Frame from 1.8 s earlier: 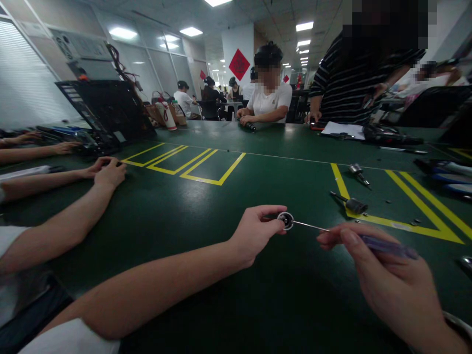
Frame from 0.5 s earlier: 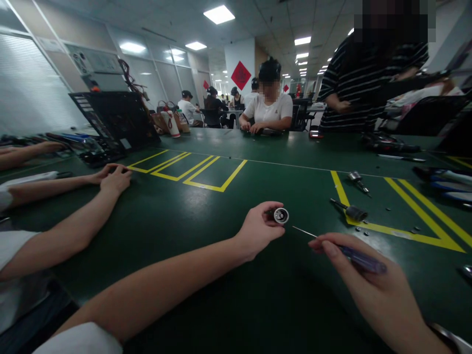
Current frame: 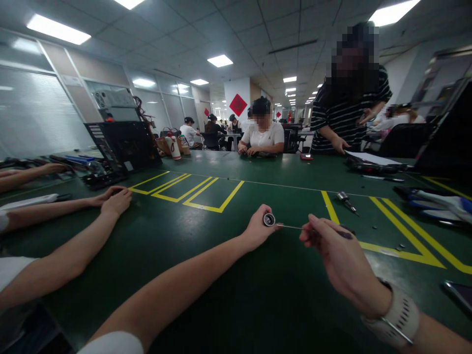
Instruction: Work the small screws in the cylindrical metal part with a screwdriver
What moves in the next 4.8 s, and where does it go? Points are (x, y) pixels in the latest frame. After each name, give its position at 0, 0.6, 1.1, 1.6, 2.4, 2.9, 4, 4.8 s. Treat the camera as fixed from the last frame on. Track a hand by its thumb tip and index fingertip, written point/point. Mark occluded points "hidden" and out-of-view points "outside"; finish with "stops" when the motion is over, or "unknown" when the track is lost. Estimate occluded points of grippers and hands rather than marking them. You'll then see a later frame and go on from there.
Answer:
cylindrical metal housing: (269, 219) (274, 231) (278, 236) (279, 237) (279, 238) (279, 237) (278, 235) (276, 232)
purple-handled screwdriver: (324, 232) (317, 255) (314, 254) (312, 254) (319, 243) (315, 240) (309, 238) (312, 235)
left hand: (284, 227)/(274, 216) (289, 234)/(278, 235) (288, 238)/(281, 240) (288, 239)/(282, 240) (290, 241)/(283, 241) (290, 240)/(283, 239) (287, 236)/(282, 238) (285, 235)/(280, 235)
right hand: (308, 220)/(305, 231) (301, 244)/(298, 249) (297, 246)/(295, 253) (297, 246)/(296, 255) (300, 235)/(300, 246) (297, 234)/(299, 246) (290, 229)/(288, 238) (293, 228)/(289, 234)

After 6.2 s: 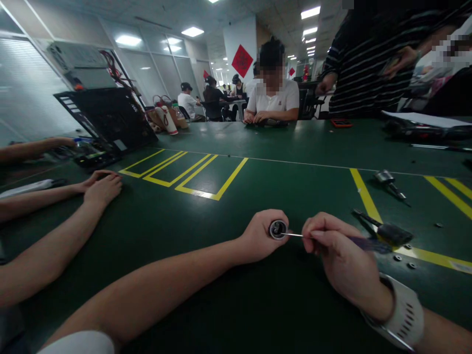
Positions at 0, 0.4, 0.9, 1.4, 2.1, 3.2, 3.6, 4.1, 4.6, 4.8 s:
cylindrical metal housing: (277, 229) (281, 236) (279, 235) (280, 237) (285, 238) (283, 237) (283, 235) (285, 227) (284, 227) (290, 235)
purple-handled screwdriver: (342, 240) (333, 260) (338, 248) (335, 245) (329, 264) (338, 235) (343, 233) (338, 219) (339, 211) (341, 215)
left hand: (291, 237)/(285, 236) (290, 241)/(286, 241) (292, 241)/(286, 239) (294, 245)/(287, 242) (294, 245)/(291, 240) (292, 242)/(289, 241) (301, 245)/(290, 238) (295, 230)/(294, 233) (296, 231)/(295, 233) (300, 239)/(299, 241)
right hand: (312, 232)/(308, 241) (303, 241)/(302, 257) (308, 236)/(303, 242) (303, 235)/(298, 241) (301, 243)/(298, 256) (309, 232)/(309, 240) (317, 226)/(317, 233) (318, 213)/(322, 223) (327, 206)/(331, 212) (327, 209)/(331, 214)

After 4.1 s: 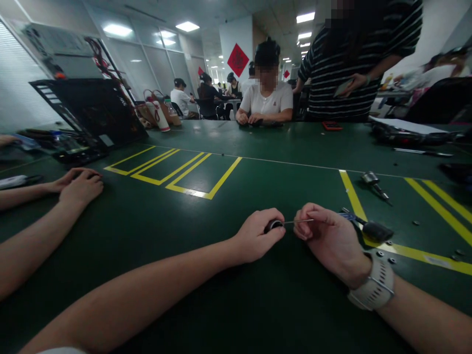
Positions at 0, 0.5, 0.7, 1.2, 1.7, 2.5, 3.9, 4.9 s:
cylindrical metal housing: (275, 226) (274, 226) (280, 234) (280, 233) (281, 232) (276, 223) (290, 244) (280, 237)
purple-handled screwdriver: (324, 218) (326, 210) (328, 214) (364, 260) (356, 260) (338, 264) (344, 315) (343, 267)
left hand: (285, 229)/(284, 231) (286, 230)/(285, 232) (289, 238)/(289, 239) (300, 276)/(293, 263) (287, 240)/(290, 235) (280, 237)/(283, 211) (292, 258)/(296, 233) (285, 244)/(288, 228)
right hand: (307, 213)/(311, 221) (315, 205)/(319, 211) (315, 209)/(318, 213) (334, 240)/(332, 240) (323, 251)/(320, 245) (313, 261)/(313, 280) (312, 286)/(296, 277) (319, 259)/(312, 271)

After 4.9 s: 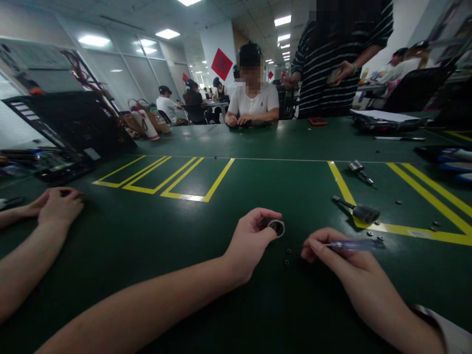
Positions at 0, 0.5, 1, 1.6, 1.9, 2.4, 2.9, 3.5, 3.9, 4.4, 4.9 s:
cylindrical metal housing: (276, 228) (277, 228) (280, 232) (284, 241) (285, 240) (285, 240) (285, 243) (276, 225) (278, 227) (284, 233) (287, 242)
purple-handled screwdriver: (333, 246) (325, 253) (342, 289) (337, 288) (335, 291) (335, 292) (334, 293) (332, 246) (323, 258) (347, 281) (341, 286)
small metal ring: (288, 251) (288, 251) (283, 235) hidden hidden hidden hidden hidden hidden hidden hidden
small metal ring: (287, 263) (287, 263) (287, 263) (287, 263) (287, 263) (287, 263) (287, 263) (287, 263) (287, 263) (284, 237) hidden
left hand: (281, 233)/(283, 219) (279, 236)/(282, 217) (285, 239)/(287, 220) (287, 239)/(293, 228) (288, 239)/(294, 228) (288, 239)/(293, 227) (287, 242)/(294, 229) (277, 236)/(279, 213) (280, 234)/(276, 217) (285, 237)/(287, 220) (289, 241)/(295, 230)
right hand: (312, 242)/(307, 254) (304, 248)/(300, 261) (314, 268)/(301, 264) (309, 268)/(293, 262) (308, 269)/(292, 266) (309, 269)/(293, 266) (311, 269)/(293, 266) (307, 243)/(303, 257) (301, 254)/(298, 271) (315, 266)/(303, 260) (311, 268)/(297, 259)

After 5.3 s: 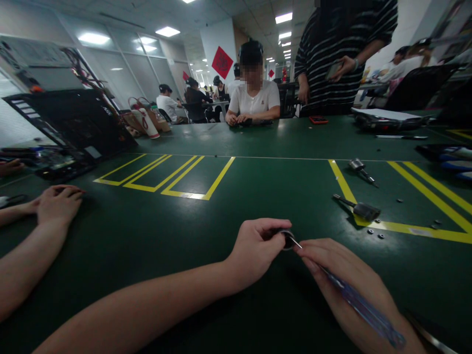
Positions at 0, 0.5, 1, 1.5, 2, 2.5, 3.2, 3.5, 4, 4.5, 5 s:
cylindrical metal housing: (286, 239) (287, 241) (275, 222) (272, 232) (279, 247) (279, 245) (277, 244) (274, 239) (271, 233) (277, 244) (272, 234)
purple-handled screwdriver: (339, 283) (336, 288) (349, 261) (346, 264) (335, 278) (334, 276) (335, 256) (338, 260) (347, 258) (353, 258) (328, 284)
left hand: (287, 236)/(295, 225) (287, 238)/(297, 228) (281, 235)/(284, 209) (289, 243)/(281, 234) (285, 249)/(281, 250) (286, 245)/(281, 248) (287, 247)/(281, 248) (288, 246)/(280, 244) (286, 242)/(279, 236) (289, 254)/(289, 246) (273, 239)/(280, 237)
right hand: (311, 268)/(293, 258) (311, 266)/(292, 259) (318, 250)/(304, 245) (314, 249)/(308, 253) (305, 267)/(298, 269) (304, 261)/(299, 268) (309, 246)/(304, 256) (317, 249)/(314, 258) (315, 241)/(313, 254) (319, 241)/(318, 253) (304, 274)/(294, 270)

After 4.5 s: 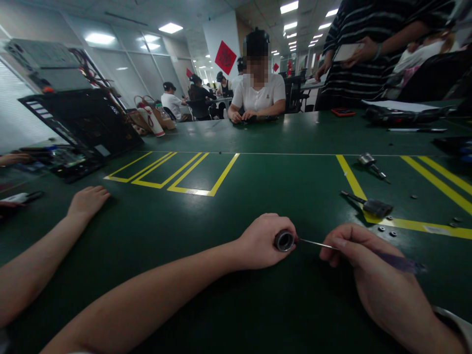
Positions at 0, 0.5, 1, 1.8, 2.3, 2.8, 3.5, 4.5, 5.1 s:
cylindrical metal housing: (284, 240) (279, 230) (286, 243) (279, 234) (278, 230) (284, 236) (282, 235) (278, 228) (281, 236)
purple-handled screwdriver: (365, 256) (339, 281) (334, 275) (335, 244) (350, 252) (359, 251) (333, 269) (346, 249) (333, 258)
left hand: (296, 250)/(296, 242) (280, 235)/(287, 233) (279, 243)/(289, 245) (278, 235)/(285, 239) (278, 235)/(284, 234) (287, 242)/(290, 239) (281, 239)/(288, 237) (276, 237)/(283, 228) (277, 239)/(286, 236)
right hand: (328, 237)/(326, 250) (312, 271)/(302, 266) (305, 266)/(296, 263) (313, 234)/(310, 243) (318, 240)/(319, 254) (327, 235)/(326, 249) (306, 261)/(296, 255) (322, 235)/(312, 240) (304, 248)/(298, 254)

